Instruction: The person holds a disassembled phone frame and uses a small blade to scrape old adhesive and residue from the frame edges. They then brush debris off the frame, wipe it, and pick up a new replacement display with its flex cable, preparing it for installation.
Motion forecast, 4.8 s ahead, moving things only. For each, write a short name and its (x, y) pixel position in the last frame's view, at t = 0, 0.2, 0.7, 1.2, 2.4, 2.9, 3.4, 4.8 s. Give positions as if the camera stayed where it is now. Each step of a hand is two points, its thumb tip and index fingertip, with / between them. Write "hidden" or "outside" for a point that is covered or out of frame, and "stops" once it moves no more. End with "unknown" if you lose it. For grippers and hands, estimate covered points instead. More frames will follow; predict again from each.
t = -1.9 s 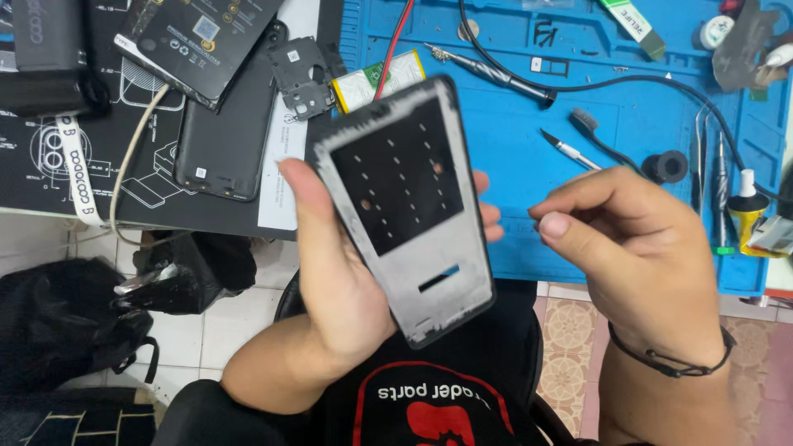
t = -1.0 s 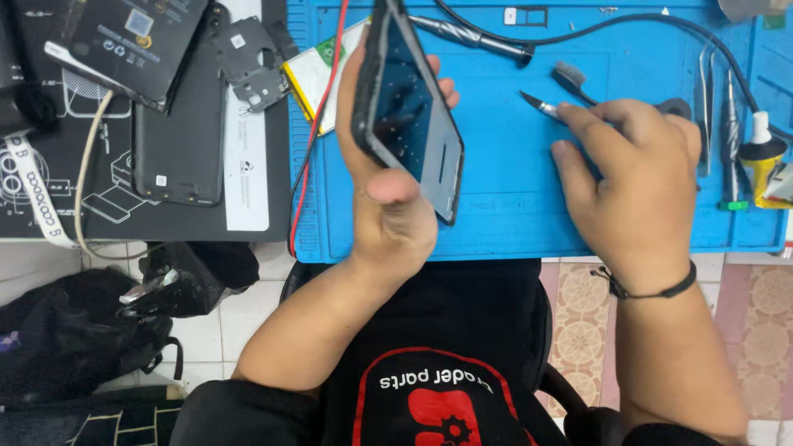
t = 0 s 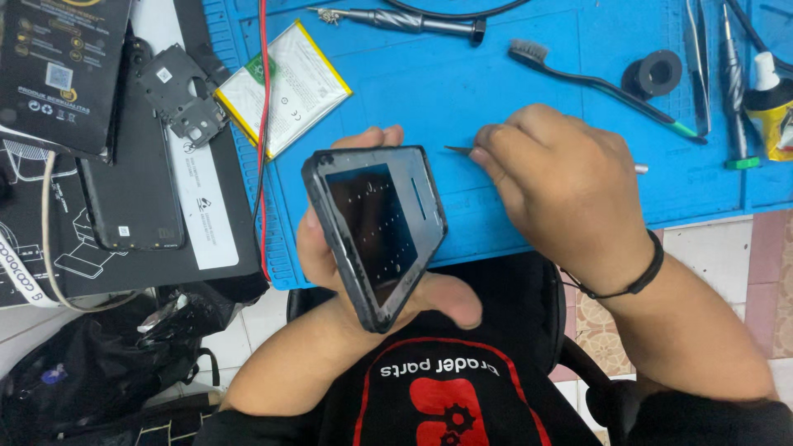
disassembled phone frame: (378, 229) (382, 229) (376, 223) (367, 231) (366, 236) (277, 200) (320, 197) (229, 207)
silver craft knife: (545, 160) (531, 150) (504, 133) (504, 141) (571, 206) (645, 173) hidden (647, 153)
black and green toothbrush: (610, 88) (610, 88) (610, 88) (610, 88) (610, 88) (610, 88) hidden (438, 304)
left hand: (483, 316)/(307, 211) (493, 295)/(326, 219) (490, 272)/(325, 203) (485, 267)/(377, 173) (482, 277)/(395, 153) (174, 262)/(291, 132) (163, 210)/(344, 133) (77, 237)/(231, 129)
right hand: (468, 161)/(482, 153) (453, 162)/(471, 149) (434, 139)/(469, 142) (435, 143)/(470, 151) (472, 221)/(496, 217) (554, 160)/(566, 148) unknown

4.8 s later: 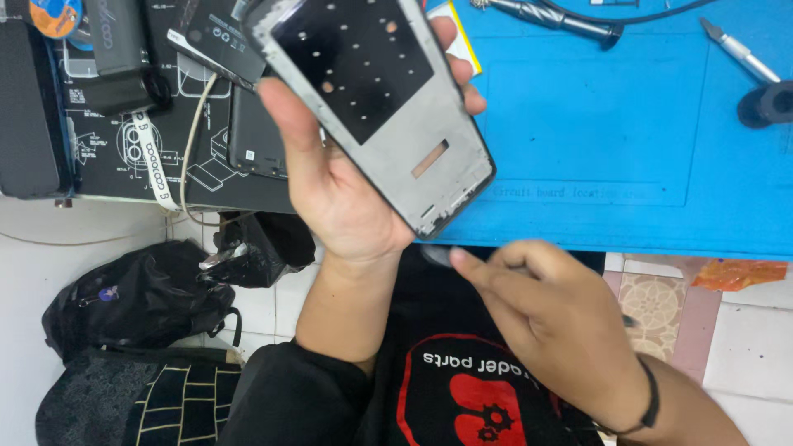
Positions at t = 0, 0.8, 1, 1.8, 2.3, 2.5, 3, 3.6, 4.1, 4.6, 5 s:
disassembled phone frame: (378, 105) (400, 115) (406, 123) (476, 193) (410, 140) (419, 133) (411, 139) (413, 138) (476, 134) (389, 139) (369, 134)
black and green toothbrush: (496, 275) (630, 235) (654, 206) (741, 76) (598, 287) (652, 302) (532, 287) (518, 291) (480, 232) (519, 313) (547, 322)
left hand: (262, 100)/(404, 36) (290, 107)/(427, 75) (305, 116)/(434, 78) (390, 141)/(529, 137) (316, 125)/(451, 89) (311, 108)/(464, 88) (293, 122)/(446, 85) (288, 119)/(433, 65) (382, 166)/(491, 134) (267, 154)/(419, 97) (250, 152)/(403, 82)
right hand: (480, 277)/(462, 247) (543, 229)/(534, 212) (583, 208)/(573, 190) (691, 94)/(652, 42) (573, 296)/(536, 267) (601, 282)/(601, 258) (509, 288)/(474, 266) (495, 303)/(475, 287) (465, 197)/(444, 148) (488, 307)/(464, 280) (506, 285)/(481, 263)

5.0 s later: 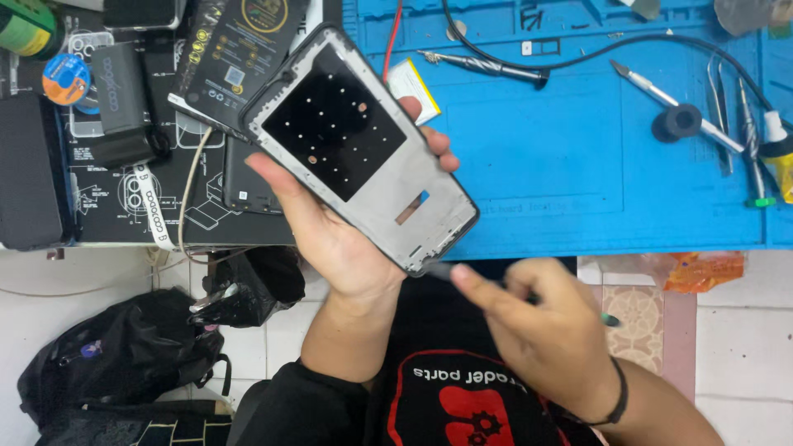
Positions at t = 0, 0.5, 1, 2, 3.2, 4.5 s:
disassembled phone frame: (363, 154) (336, 168) (303, 179) (410, 212) (542, 200) (546, 238)
black and green toothbrush: (520, 294) (650, 203) (672, 67) (707, 72) stops
left hand: (265, 174)/(388, 112) (226, 166)/(327, 97) (194, 196)/(305, 126) (325, 183)/(434, 155) (548, 246)/(468, 125) (524, 217)/(545, 193)
right hand: (487, 276)/(463, 255) (629, 196)/(610, 162) (675, 87)/(661, 63) (476, 216)/(469, 172) (598, 226)/(605, 204) (607, 202)/(593, 181)

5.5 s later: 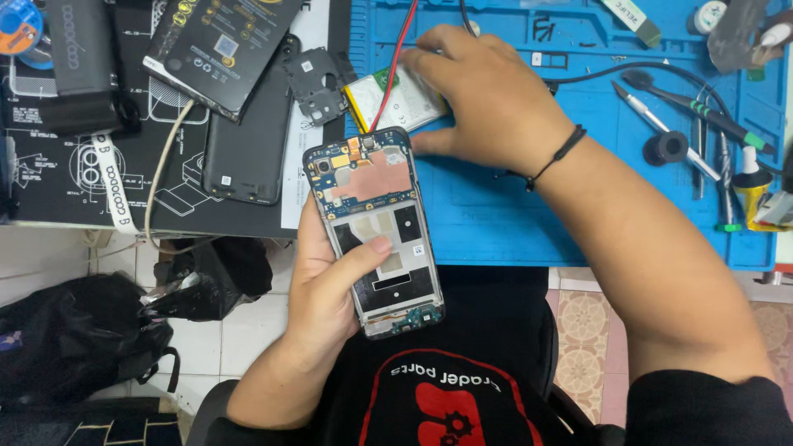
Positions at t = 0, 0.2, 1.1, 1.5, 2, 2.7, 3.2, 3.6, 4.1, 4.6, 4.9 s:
disassembled phone frame: (378, 232) (360, 229) (491, 145) (465, 145) (493, 138) stops
green-backed replacement display with flex cable: (233, 43) (233, 43) (233, 43) (253, 17) (263, 1) (644, 181) (573, 179) (606, 204) (615, 192) (641, 269) (556, 163)
left hand: (383, 246)/(354, 171) (369, 242)/(342, 169) (317, 138)/(286, 124) (258, 91)/outside (245, 60)/(221, 60) (498, 239)/(471, 157) (525, 246)/(548, 229) (535, 252)/(552, 209) (529, 254)/(548, 219) (531, 262)/(564, 223) (526, 237)/(544, 210)
right hand: (422, 143)/(410, 62) (414, 143)/(405, 59) (519, 134)/(503, 107) (493, 133)/(499, 90) (498, 127)/(511, 87) (677, 235)/(575, 129) (653, 244)/(629, 187) (563, 246)/(589, 227) (551, 250)/(569, 233) (574, 244)/(589, 225) (561, 244)/(586, 223)

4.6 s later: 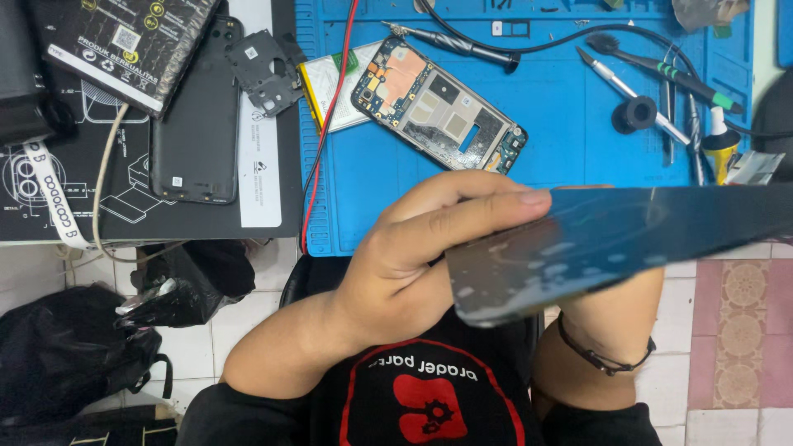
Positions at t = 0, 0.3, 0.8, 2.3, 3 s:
green-backed replacement display with flex cable: (613, 245) (521, 139) (467, 115) (362, 86) (581, 202)
left hand: (498, 248)/(528, 204) (490, 223)/(508, 192) (461, 207)/(487, 193) (386, 167)/(406, 150) (400, 164)/(490, 167)
right hand: (547, 224)/(561, 203) (534, 224)/(558, 200) (513, 231)/(537, 220) (584, 192)/(598, 177) (669, 153)/(679, 116)

